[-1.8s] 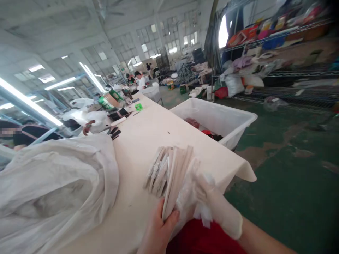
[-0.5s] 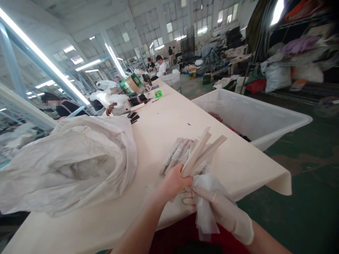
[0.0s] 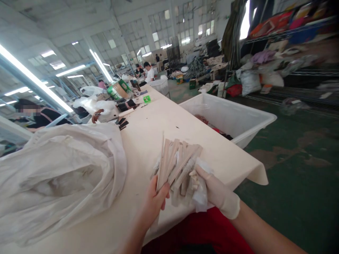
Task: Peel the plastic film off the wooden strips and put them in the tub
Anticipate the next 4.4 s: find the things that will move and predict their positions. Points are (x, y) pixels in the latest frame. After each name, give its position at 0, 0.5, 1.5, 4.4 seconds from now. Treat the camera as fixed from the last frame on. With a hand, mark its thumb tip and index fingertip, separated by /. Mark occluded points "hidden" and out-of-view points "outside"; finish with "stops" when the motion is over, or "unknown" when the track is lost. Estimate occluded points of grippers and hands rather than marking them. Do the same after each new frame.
handful of pale wooden strips: (171, 165) (168, 185) hidden (171, 171)
wad of clear plastic film: (201, 185) (200, 178) hidden hidden
left hand: (169, 182)/(167, 188) (165, 207)/(163, 212) unknown
right hand: (194, 166)/(193, 177) (196, 155)/(198, 162) unknown

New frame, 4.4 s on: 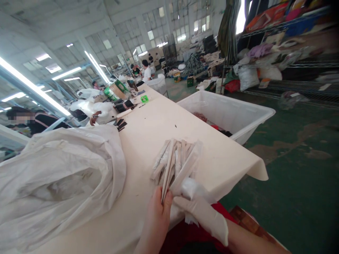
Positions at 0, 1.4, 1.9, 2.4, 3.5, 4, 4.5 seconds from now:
handful of pale wooden strips: (169, 171) (176, 162) (177, 192) (181, 202) (174, 188) (162, 184) (165, 193)
wad of clear plastic film: hidden (204, 180) (199, 172) (201, 171) (198, 181) (190, 194) (201, 180)
left hand: (168, 192)/(169, 193) (178, 183)/(178, 183) (174, 216)/(181, 226) (175, 221)/(184, 235) (176, 206)/(176, 220) (168, 203)/(164, 215) (173, 204)/(167, 215)

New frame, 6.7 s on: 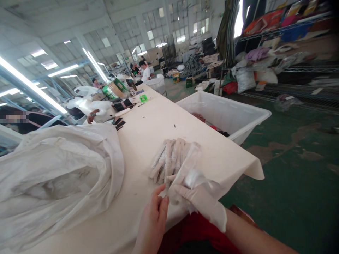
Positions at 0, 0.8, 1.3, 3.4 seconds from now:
wad of clear plastic film: hidden (194, 185) (201, 177) (214, 188)
left hand: (165, 196)/(164, 189) (169, 189)/(170, 193) (179, 168)/(176, 167) (197, 179)/(193, 173)

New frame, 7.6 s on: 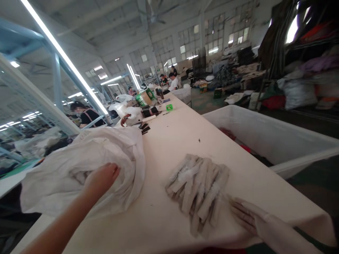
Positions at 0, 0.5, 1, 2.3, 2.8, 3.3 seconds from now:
large bundle of wooden strips: (198, 190) (199, 190) (213, 207) (137, 137) outside outside
left hand: (119, 167)/(116, 172) (191, 166)/(177, 160) (210, 186)/(208, 186) (120, 135)/(141, 136) outside outside
right hand: (239, 199)/(235, 198) (213, 186)/(209, 185) (205, 187)/(200, 186) unknown

